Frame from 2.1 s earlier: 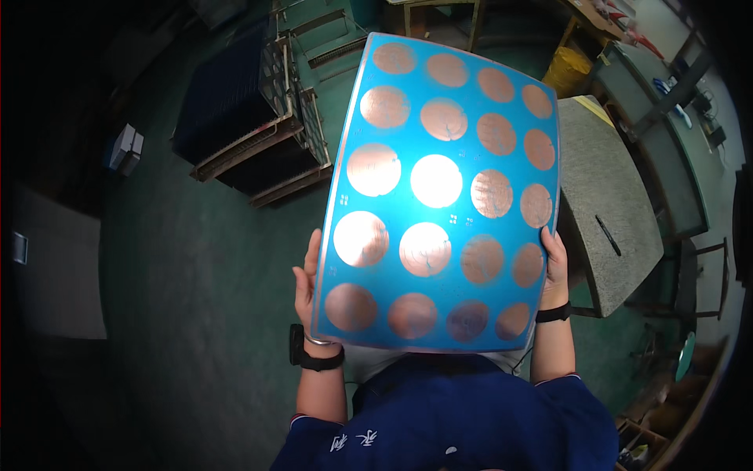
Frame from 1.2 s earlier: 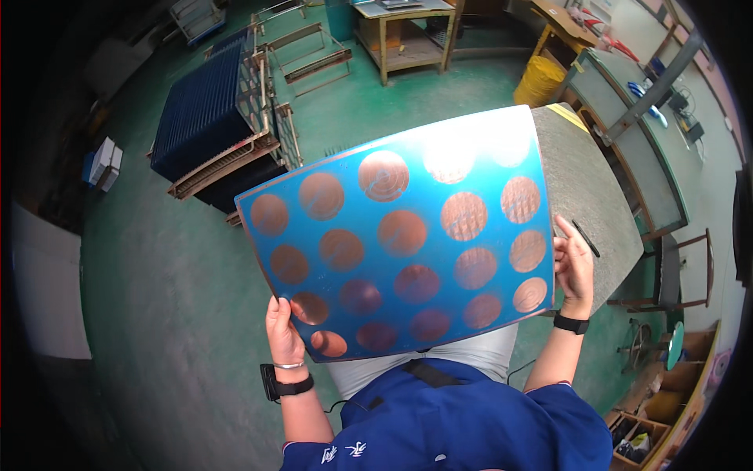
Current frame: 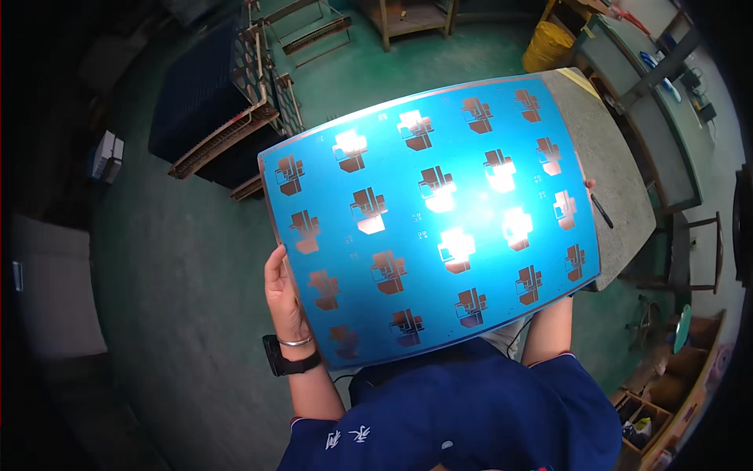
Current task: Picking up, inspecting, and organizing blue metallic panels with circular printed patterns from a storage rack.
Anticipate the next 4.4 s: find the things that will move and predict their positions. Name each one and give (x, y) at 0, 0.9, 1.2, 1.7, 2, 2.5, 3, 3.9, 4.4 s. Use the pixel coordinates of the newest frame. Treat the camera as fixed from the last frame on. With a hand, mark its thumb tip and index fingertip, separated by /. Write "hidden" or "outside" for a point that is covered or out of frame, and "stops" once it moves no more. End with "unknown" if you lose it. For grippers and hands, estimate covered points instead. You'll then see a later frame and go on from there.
blue panel with copper circles: (438, 219) (408, 154) (423, 124) (417, 125) (412, 154) (403, 162) hidden hidden hidden
blue panel with copper circles: hidden hidden hidden hidden hidden hidden hidden (440, 149) (426, 179)
left hand: (287, 263)/(281, 244) (317, 251)/(328, 236) (348, 241)/(359, 226) (326, 250)/(324, 245) (317, 247)/(317, 245) (315, 247)/(316, 247) (316, 247)/(317, 247) (323, 239)/(326, 237) (334, 243)/(343, 229)
right hand: (585, 190)/(563, 162) (483, 249)/(453, 224) (499, 195)/(489, 187) (458, 200)/(463, 184) (443, 202)/(446, 186) (419, 204)/(419, 189) (406, 209)/(409, 191) (551, 186)/(534, 187) (546, 218)/(526, 211)

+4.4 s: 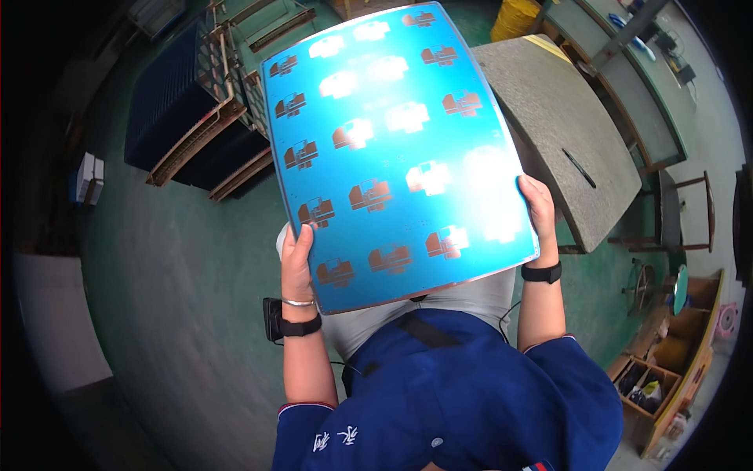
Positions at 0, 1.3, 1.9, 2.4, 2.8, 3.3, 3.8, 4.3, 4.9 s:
blue panel with copper circles: (391, 151) (356, 108) (366, 185) (368, 173) (404, 200) (407, 192) (368, 164) (362, 154) (349, 153)
left hand: (306, 225)/(314, 211) (299, 247)/(302, 223) (248, 268)/(255, 254) (235, 272)/(241, 261) (271, 256)/(253, 237) (296, 249)/(298, 223) (287, 245)/(279, 220) (287, 266)/(267, 234) (241, 270)/(237, 254)
right hand: (521, 178)/(499, 174) (466, 171)/(447, 156) (525, 158)/(512, 148) (536, 154)/(529, 142) (536, 151)/(523, 136) (542, 181)/(521, 170) (540, 162)/(523, 145) (527, 168)/(520, 155) (509, 192)/(505, 162)

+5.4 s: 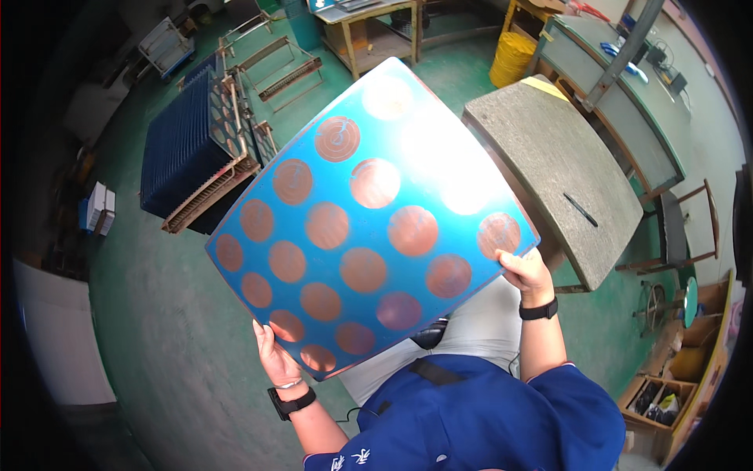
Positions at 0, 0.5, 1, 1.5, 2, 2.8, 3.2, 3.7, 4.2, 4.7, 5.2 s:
blue panel with copper circles: (365, 226) (389, 169) (402, 154) (387, 194) (379, 201) hidden hidden hidden hidden hidden hidden
blue panel with copper circles: hidden hidden hidden hidden hidden (365, 193) (409, 180) (381, 218) (368, 223) (376, 219) (367, 207)
left hand: (265, 326)/(259, 308) (319, 296)/(323, 285) (322, 294)/(322, 286) (320, 290)/(320, 287) (317, 292)/(318, 290) (317, 292)/(317, 290) (317, 287)/(319, 284) (307, 282)/(314, 281) (308, 303)/(312, 284) (300, 307)/(309, 296) (274, 294)/(273, 281)
right hand: (501, 258)/(494, 221) (424, 287)/(417, 263) (446, 215)/(448, 194) (414, 221)/(413, 201) (392, 231)/(387, 213) (392, 228)/(393, 223) (516, 196)/(503, 199) (516, 230)/(496, 230) (507, 212)/(490, 219) (513, 188)/(495, 193) (517, 192)/(504, 180)

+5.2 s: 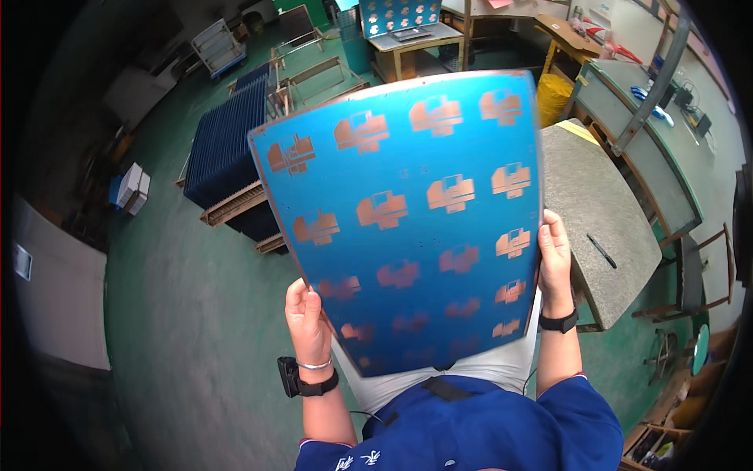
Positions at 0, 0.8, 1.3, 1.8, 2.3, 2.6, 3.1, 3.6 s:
blue panel with copper circles: (412, 224) (431, 264) (425, 261) (406, 242) (411, 228) (404, 221) (416, 231) (435, 187)
left hand: (313, 291)/(314, 279) (316, 288)/(322, 264) (314, 293)/(312, 267) (322, 300)/(313, 273) (333, 309)/(325, 284) (327, 304)/(319, 283) (340, 282)/(336, 265) (347, 300)/(348, 296)
right hand: (544, 225)/(534, 214) (541, 217)/(527, 202) (528, 219)/(515, 203) (519, 236)/(515, 211) (527, 241)/(525, 216) (523, 244)/(521, 220) (517, 263)/(506, 250) (480, 234)/(482, 216)

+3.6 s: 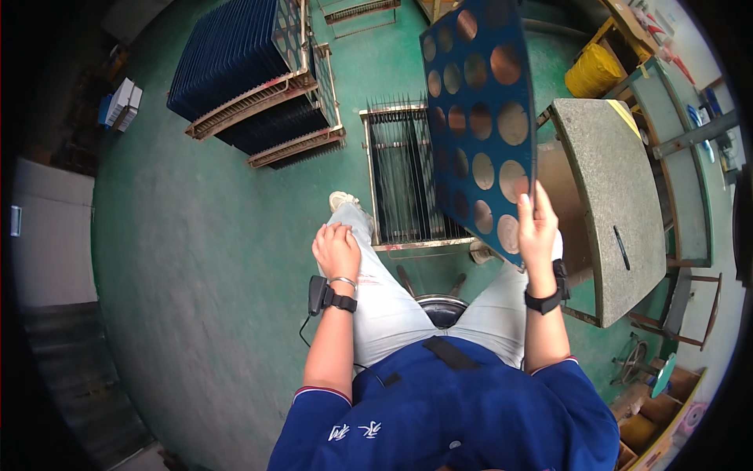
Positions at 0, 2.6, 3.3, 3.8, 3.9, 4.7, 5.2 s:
blue panel with copper circles: hidden (493, 180) (482, 214) (470, 210) (463, 204) (474, 191) (498, 282)
left hand: (347, 235)/(349, 230) (368, 210)/(385, 207) (365, 227)/(378, 215) (361, 239)/(371, 230) (362, 243)/(371, 225) (335, 233)/(333, 211) (356, 241)/(344, 234)
right hand: (522, 196)/(527, 176) (604, 246)/(589, 239) (600, 254)/(573, 235) (577, 260)/(564, 237) (574, 259)/(561, 241) (594, 226)/(583, 222) (604, 210)/(609, 197)

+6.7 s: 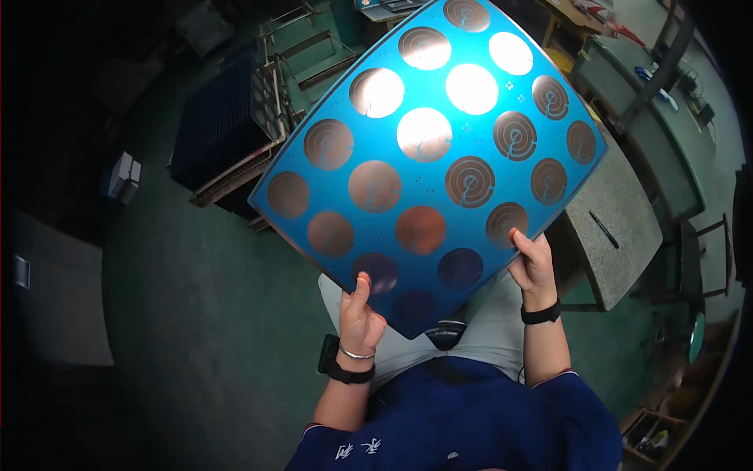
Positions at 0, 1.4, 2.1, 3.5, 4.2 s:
blue panel with copper circles: (429, 165) (411, 242) (450, 243) (420, 164) (432, 169)
left hand: (359, 279)/(360, 264) (272, 297)/(283, 294) (307, 287)/(290, 266) (346, 277)/(352, 263) (352, 274)/(351, 271)
right hand: (523, 230)/(517, 204) (552, 243)/(547, 237) (584, 219)/(576, 203) (469, 250)/(455, 240) (466, 226)/(468, 212)

